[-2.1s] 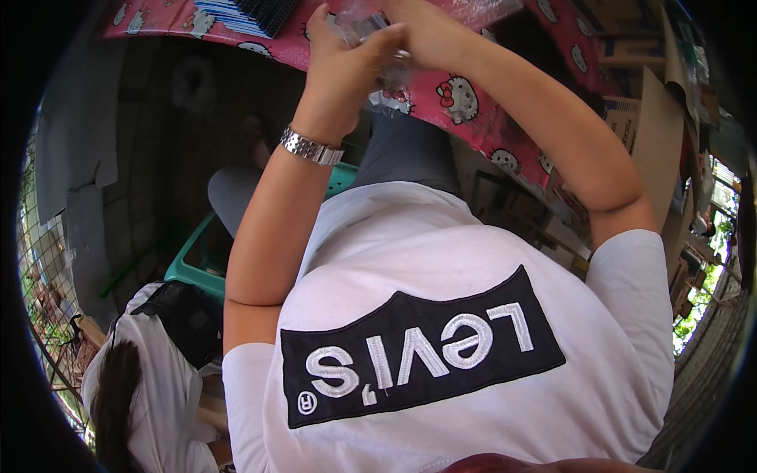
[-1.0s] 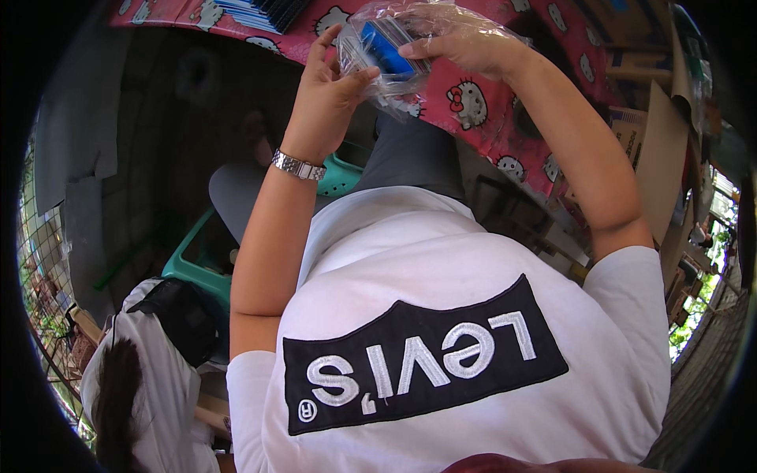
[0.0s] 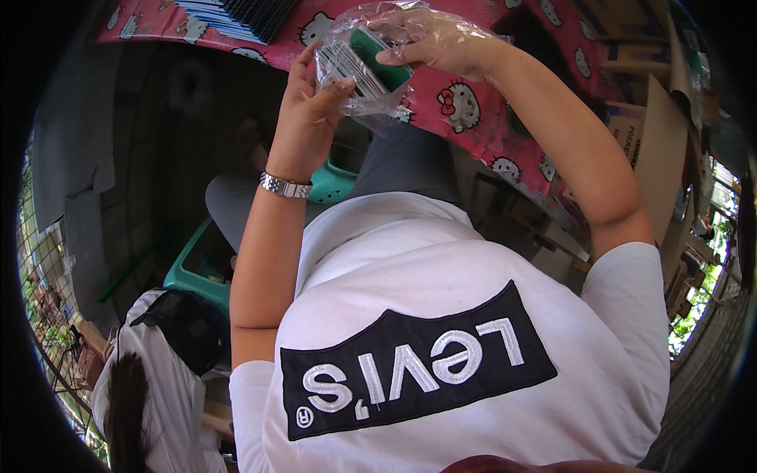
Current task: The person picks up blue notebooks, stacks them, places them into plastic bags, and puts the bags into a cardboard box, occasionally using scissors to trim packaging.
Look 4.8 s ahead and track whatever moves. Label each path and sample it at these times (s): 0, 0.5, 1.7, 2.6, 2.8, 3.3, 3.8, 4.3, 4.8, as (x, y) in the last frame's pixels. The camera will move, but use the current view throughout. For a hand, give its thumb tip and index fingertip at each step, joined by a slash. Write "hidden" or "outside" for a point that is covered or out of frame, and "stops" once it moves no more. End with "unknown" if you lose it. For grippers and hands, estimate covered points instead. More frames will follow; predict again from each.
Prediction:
clear plastic bag of assorted colored covers: (367, 64) (386, 54) (405, 42) (409, 36) (414, 39) (415, 38) (421, 34) stops
left hand: (350, 83)/(324, 44) (393, 72)/(364, 36) (408, 47)/(388, 29) (431, 37)/(404, 21) (418, 43)/(398, 25) (409, 43)/(402, 28) (419, 38)/(412, 31) (415, 38)/(409, 31) (407, 37)/(406, 33)
right hand: (384, 60)/(362, 31) (396, 62)/(381, 27) (428, 37)/(421, 40) (437, 40)/(429, 38) (440, 34)/(429, 39) (447, 26)/(433, 22) (453, 22)/(438, 16) stops

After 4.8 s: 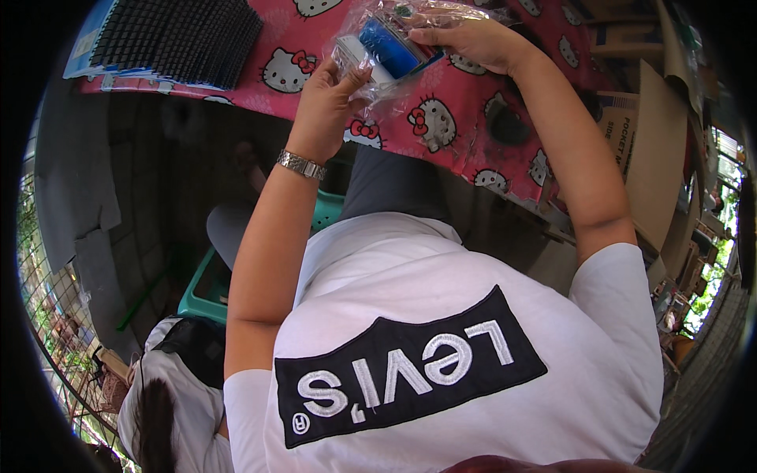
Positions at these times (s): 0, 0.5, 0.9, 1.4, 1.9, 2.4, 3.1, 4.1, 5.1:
clear plastic bag of assorted colored covers: (386, 50) (374, 58) (357, 28) hidden (691, 91) (707, 143) hidden hidden hidden
clear plastic bag of red covers: hidden hidden hidden hidden (702, 67) (702, 67) (643, 28) (349, 148) (348, 136)
left hand: (363, 64)/(366, 56) (340, 59)/(340, 42) (356, 32)/(354, 13) (378, 95)/(366, 63) (368, 109)/(359, 80) (374, 106)/(366, 78) outside/(512, 8) (259, 92)/(389, 91) (278, 93)/(363, 75)
right hand: (410, 34)/(402, 32) (456, 60)/(503, 27) (362, 73)/(375, 28) unknown

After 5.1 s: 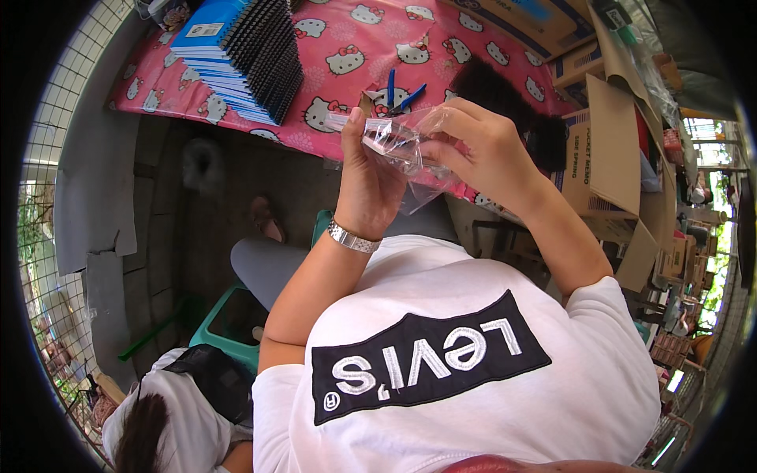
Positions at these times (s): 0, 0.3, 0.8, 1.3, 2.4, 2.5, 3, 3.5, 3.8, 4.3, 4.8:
clear plastic bag of red covers: (390, 142) (390, 143) (378, 137) (375, 132) (649, 59) (633, 65) hidden hidden hidden hidden hidden
red punched notebook cover: hidden hidden hidden hidden hidden hidden (567, 13) (281, 322) outside hidden hidden
left hand: (349, 108)/(396, 107) (341, 110)/(408, 110) (321, 115)/(392, 103) (342, 104)/(382, 96) (700, 232)/(692, 208) (711, 271)/(704, 239) (558, 203)/(587, 96) (293, 354)/(279, 339) outside (340, 427)/(333, 429) (278, 246)/(268, 232)
right hand: (427, 150)/(430, 131) (416, 159)/(417, 145) (404, 159)/(399, 146) (407, 147)/(413, 136) (651, 63)/(653, 61) (634, 74)/(635, 71) (602, 27)/(599, 15) (338, 146)/(321, 133) (354, 143)/(346, 125) (386, 145)/(384, 127) (476, 115)/(480, 106)

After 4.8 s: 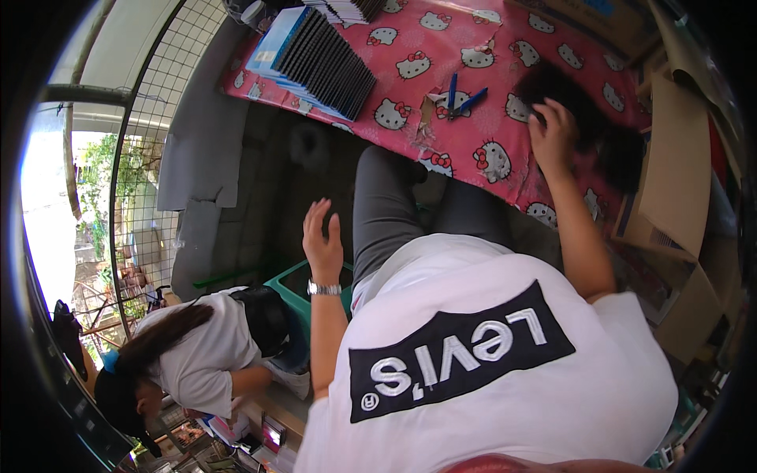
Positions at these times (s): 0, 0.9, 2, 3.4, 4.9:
blue-handled cutting pliers: (459, 103) (454, 103) (312, 77) (318, 84) (320, 93)
left hand: (334, 219)/(329, 206) (360, 180)/(388, 168) (311, 52)/(319, 27) (301, 58)/(314, 23) (303, 62)/(316, 25)
right hand: (533, 120)/(538, 110) (477, 112)/(472, 103) (331, 85)/(323, 62) (323, 92)/(329, 77) (318, 113)/(327, 104)

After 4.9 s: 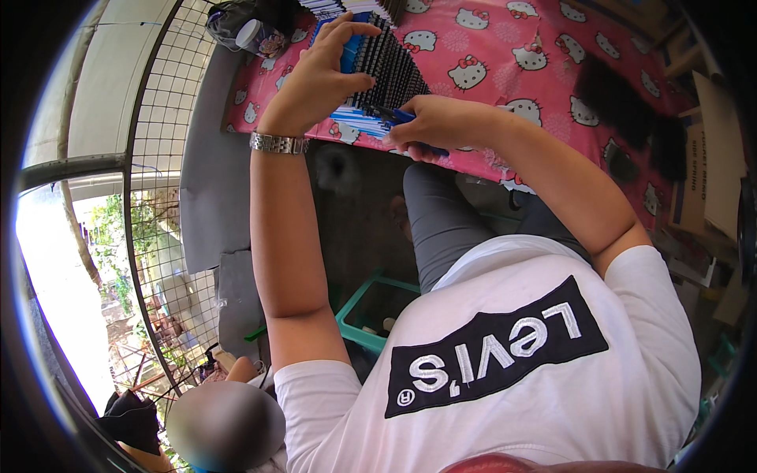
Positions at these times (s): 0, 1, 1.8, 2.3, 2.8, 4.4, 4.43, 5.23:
blue-handled cutting pliers: (402, 123) (411, 115) (412, 114) (415, 117) (422, 117) (517, 129) stops
left hand: (371, 84)/(379, 32) (375, 67)/(375, 28) (362, 59)/(366, 25) (361, 59)/(365, 26) (330, 48)/(330, 25) (491, 350)/(489, 347) (486, 349)/(485, 346) (329, 119)/(318, 111)
right hand: (399, 147)/(400, 133) (407, 128)/(412, 114) (416, 123)/(414, 95) (411, 131)/(417, 118) (417, 134)/(426, 125) (509, 121)/(500, 100) (513, 121)/(503, 100) (537, 170)/(529, 136)

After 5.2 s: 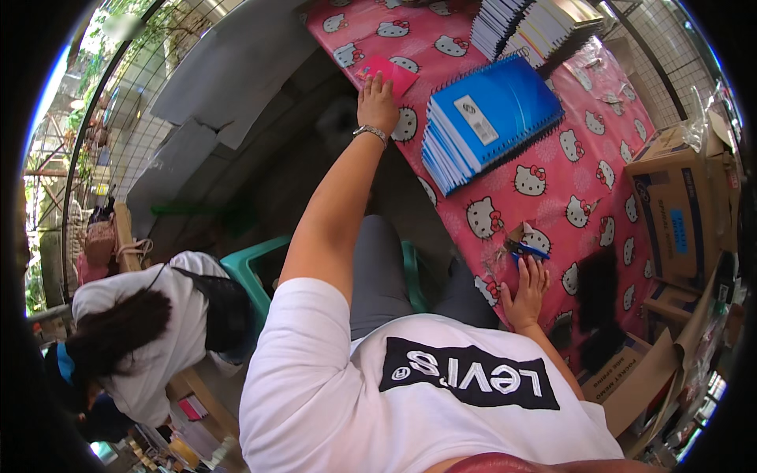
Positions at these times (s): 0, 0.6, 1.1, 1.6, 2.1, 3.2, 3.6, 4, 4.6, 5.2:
clear plastic bag of red covers: hidden hidden hidden (707, 358) (707, 358) (707, 358) (714, 340) (709, 367) (583, 354) (559, 335)
red punched notebook cover: (388, 77) (378, 93) (354, 72) (674, 310) (665, 345) (710, 337) hidden hidden hidden hidden
left hand: (394, 97)/(392, 80) (373, 98)/(365, 87) (354, 107)/(341, 97) (612, 266)/(621, 249) (627, 303)/(637, 290) (500, 239)/(504, 235) (485, 237)/(487, 232) (559, 283)/(561, 277) (539, 332)/(562, 277) (529, 304)/(547, 286)
right hand: (505, 285)/(523, 260) (508, 285)/(525, 260) (508, 278)/(524, 256) (629, 294)/(628, 276) (629, 327)/(630, 313) (698, 333)/(696, 332) (708, 323)/(717, 324) (711, 350)/(712, 349) (575, 343)/(581, 340) (550, 320)/(552, 318)

